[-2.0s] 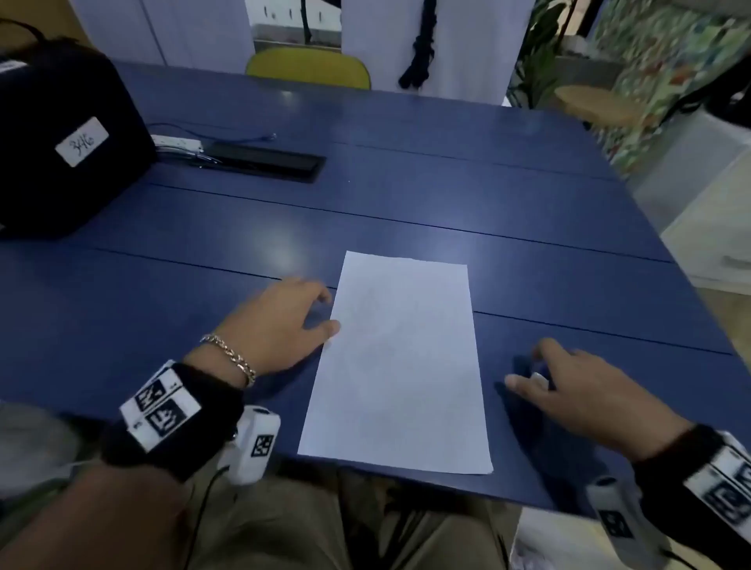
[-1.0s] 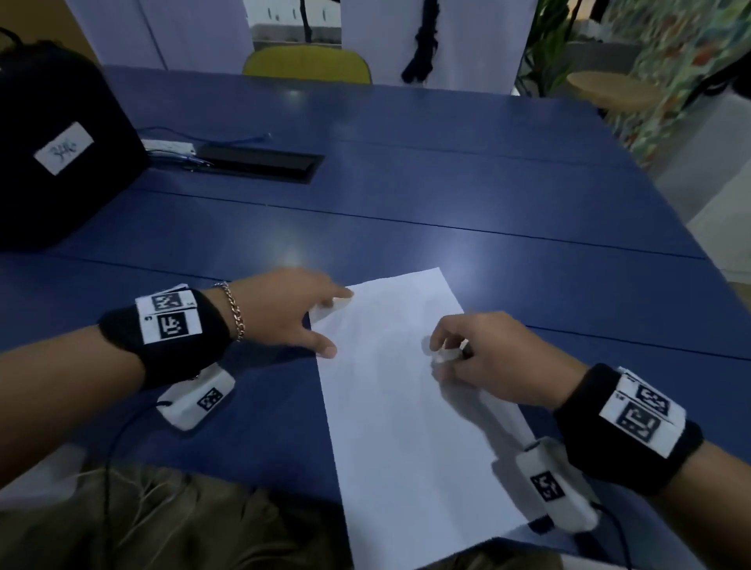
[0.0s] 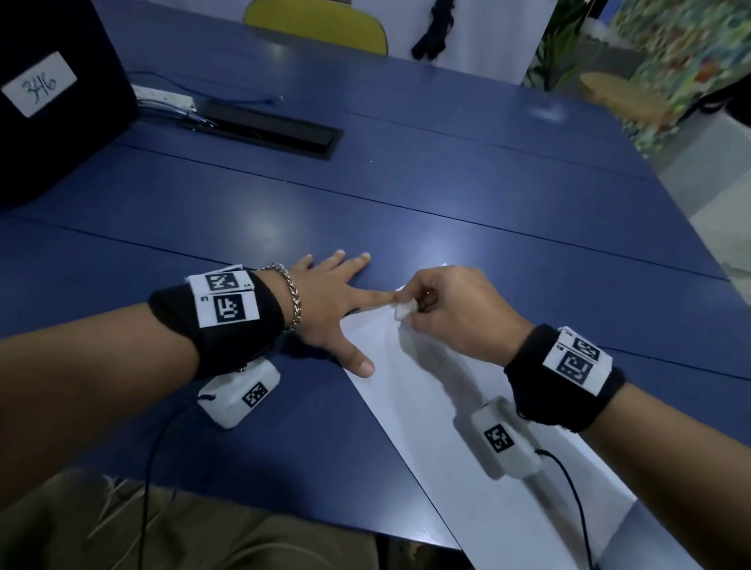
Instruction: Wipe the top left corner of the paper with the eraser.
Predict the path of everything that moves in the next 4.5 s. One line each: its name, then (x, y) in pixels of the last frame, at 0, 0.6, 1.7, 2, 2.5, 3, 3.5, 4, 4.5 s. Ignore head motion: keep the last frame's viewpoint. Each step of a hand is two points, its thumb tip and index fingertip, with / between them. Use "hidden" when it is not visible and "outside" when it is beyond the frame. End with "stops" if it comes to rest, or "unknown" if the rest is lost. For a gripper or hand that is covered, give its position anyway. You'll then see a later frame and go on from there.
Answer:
white sheet of paper: (475, 429) (481, 421) (479, 426) (479, 427) (475, 452) (476, 453) (475, 452) stops
small white eraser: (406, 309) (404, 319) (396, 311) (397, 310) (451, 331) (440, 309) (439, 315) (436, 320) (417, 317)
left hand: (372, 372)/(403, 289) (372, 372)/(402, 285) (372, 374)/(392, 289) (370, 373)/(396, 287) (379, 371)/(419, 282) (380, 368)/(414, 307) (381, 370)/(413, 305) (382, 368)/(412, 304) (378, 368)/(407, 292)
right hand: (413, 314)/(402, 306) (408, 324)/(398, 316) (404, 315)/(388, 311) (404, 314)/(388, 310) (460, 339)/(450, 328) (447, 318)/(437, 305) (447, 321)/(435, 310) (441, 325)/(434, 315) (410, 329)/(416, 314)

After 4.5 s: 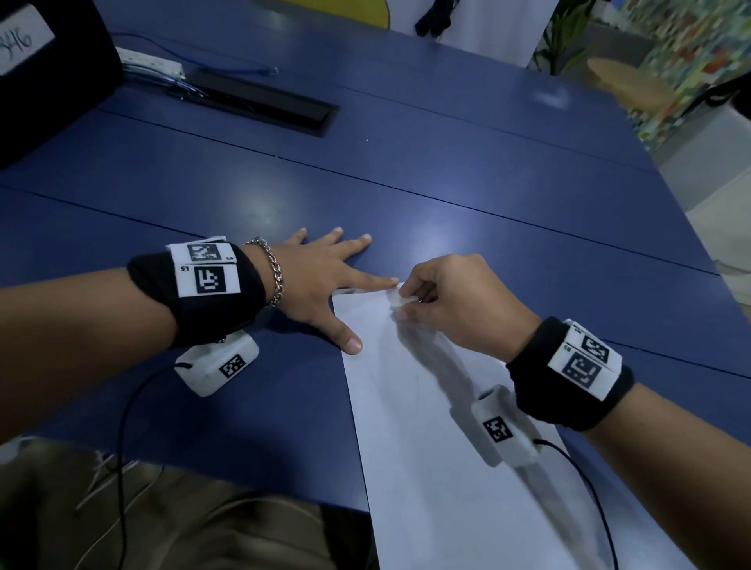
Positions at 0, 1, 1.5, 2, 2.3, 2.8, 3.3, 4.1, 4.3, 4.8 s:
white sheet of paper: (452, 433) (449, 430) (440, 421) (439, 419) (440, 420) (443, 419) (443, 418) (443, 419) (432, 420) (434, 419)
small white eraser: (405, 301) (413, 301) (439, 308) (420, 285) (424, 279) (413, 294) (388, 316) (405, 296) (411, 298) (383, 308)
left hand: (364, 350)/(396, 275) (362, 346)/(398, 274) (369, 368)/(383, 271) (366, 376)/(382, 272) (367, 376)/(383, 272) (368, 378)/(388, 277) (369, 379)/(394, 273) (369, 380)/(389, 271) (367, 375)/(377, 270) (361, 386)/(378, 270)
right hand: (397, 312)/(404, 298) (421, 311)/(410, 302) (441, 314)/(433, 302) (423, 288)/(417, 285) (429, 282)/(417, 282) (416, 298)/(406, 287) (397, 315)/(380, 311) (411, 297)/(399, 290) (417, 301)/(409, 293) (392, 305)/(377, 302)

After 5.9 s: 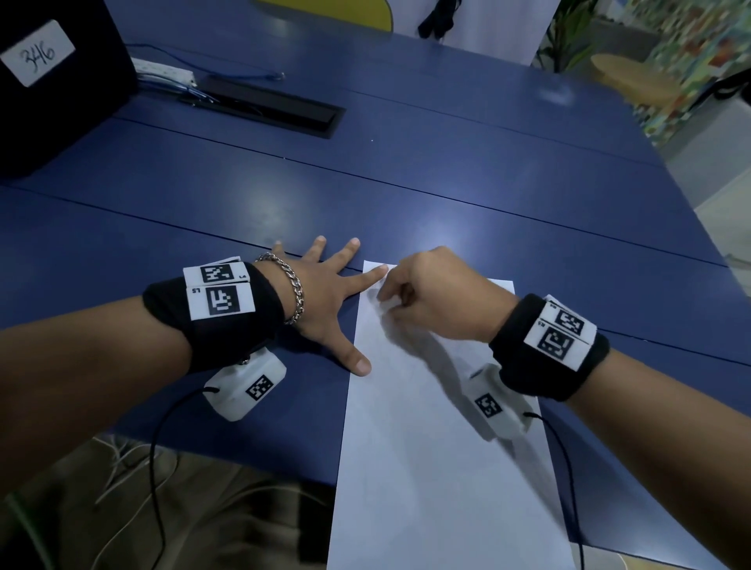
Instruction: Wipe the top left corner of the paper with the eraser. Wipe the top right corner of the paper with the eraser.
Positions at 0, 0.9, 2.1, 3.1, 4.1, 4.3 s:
white sheet of paper: (441, 410) (424, 415) (423, 419) (432, 413) (476, 404) (472, 403)
small white eraser: (390, 304) (407, 296) (389, 331) (441, 325) (432, 332) (413, 318)
left hand: (369, 376)/(386, 265) (355, 387)/(387, 277) (355, 390)/(389, 278) (360, 392)/(376, 278) (369, 374)/(403, 288) (368, 376)/(403, 286)
right hand: (400, 305)/(384, 298) (415, 299)/(402, 291) (401, 337)/(383, 325) (450, 333)/(433, 323) (441, 344)/(425, 329) (424, 323)/(409, 311)

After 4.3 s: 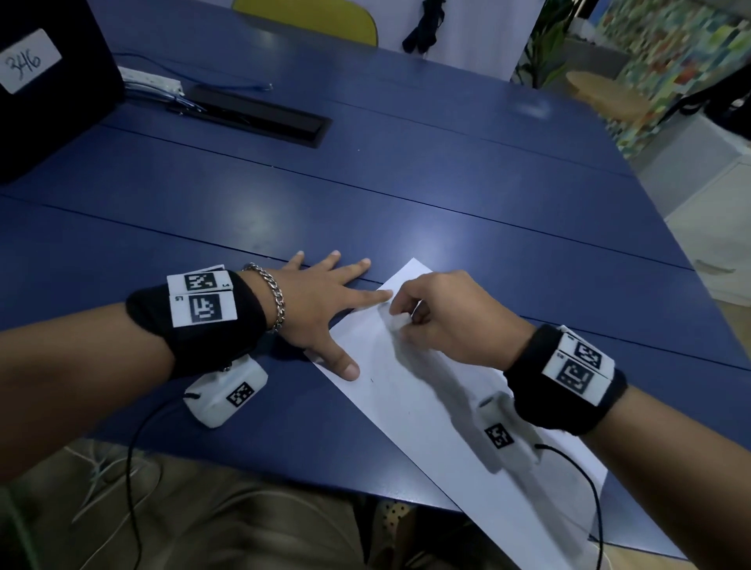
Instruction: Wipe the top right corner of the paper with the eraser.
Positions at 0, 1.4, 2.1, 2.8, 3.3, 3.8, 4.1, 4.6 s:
white sheet of paper: (458, 402) (462, 404) (473, 420) (471, 419) (471, 419) (471, 420) (471, 419) (472, 388)
small white eraser: (400, 321) (420, 357) (457, 374) (381, 351) (390, 322) (399, 315) (429, 332) (433, 343)
left hand: (357, 378)/(390, 290) (358, 380)/(393, 290) (356, 379)/(378, 293) (355, 384)/(383, 298) (358, 384)/(382, 294) (355, 383)/(379, 294) (358, 382)/(376, 293) (369, 384)/(399, 317)
right hand: (411, 326)/(395, 314) (429, 365)/(413, 353) (468, 381)/(450, 374) (390, 360)/(377, 351) (396, 333)/(389, 328) (403, 325)/(400, 319) (429, 344)/(424, 333) (439, 355)/(426, 340)

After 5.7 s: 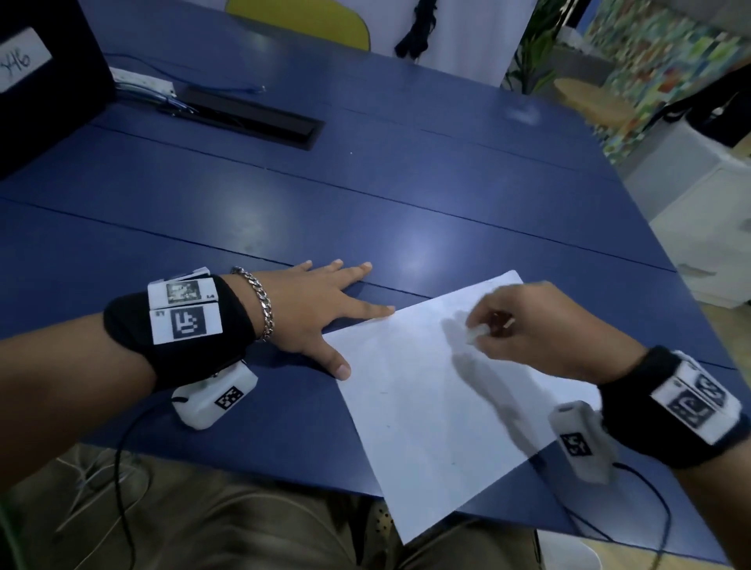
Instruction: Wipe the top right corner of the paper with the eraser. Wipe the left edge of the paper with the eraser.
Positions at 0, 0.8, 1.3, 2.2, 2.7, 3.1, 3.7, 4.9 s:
white sheet of paper: (458, 388) (441, 393) (456, 407) (466, 404) (401, 423) (398, 422) (398, 424) (432, 411)
small white eraser: (478, 333) (484, 424) (445, 383) (391, 340) (426, 326) (404, 317) (403, 335) (410, 318)
left hand: (353, 374)/(394, 303) (341, 389)/(367, 291) (376, 375)/(373, 315) (375, 377)/(382, 296) (355, 328)/(391, 291) (364, 384)/(391, 293) (366, 383)/(391, 294) (358, 387)/(378, 291)
right hand: (482, 341)/(474, 336) (476, 432)/(480, 423) (447, 400)/(439, 386) (399, 349)/(391, 344) (431, 331)/(421, 326) (409, 323)/(400, 314) (404, 346)/(397, 334) (413, 327)/(405, 318)

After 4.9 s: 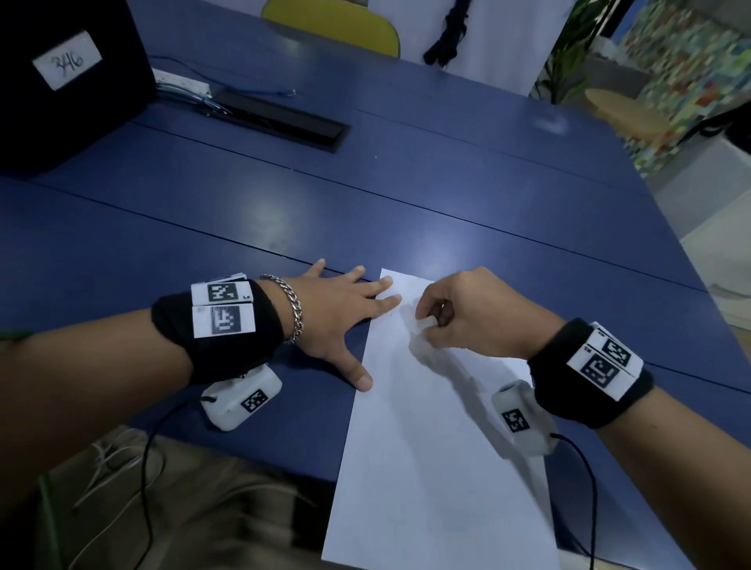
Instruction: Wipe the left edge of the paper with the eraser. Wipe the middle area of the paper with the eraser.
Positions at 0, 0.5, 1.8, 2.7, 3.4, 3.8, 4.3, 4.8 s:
white sheet of paper: (444, 417) (443, 418) (445, 427) (410, 432) (407, 431) (408, 427) (444, 412) (441, 414)
small white eraser: (426, 323) (413, 328) (486, 392) (433, 343) (432, 349) (455, 357) (484, 376) (436, 358)
left hand: (371, 388)/(395, 294) (371, 388)/(396, 293) (392, 427)/(396, 312) (404, 410)/(435, 320) (403, 410)/(428, 319) (402, 410)/(426, 319) (394, 414)/(381, 356) (385, 414)/(416, 310)
right hand: (429, 332)/(421, 323) (418, 337)/(408, 327) (490, 399)/(480, 391) (439, 353)/(431, 342) (438, 359)/(429, 348) (459, 367)/(451, 357) (492, 375)/(488, 381) (440, 368)/(432, 355)

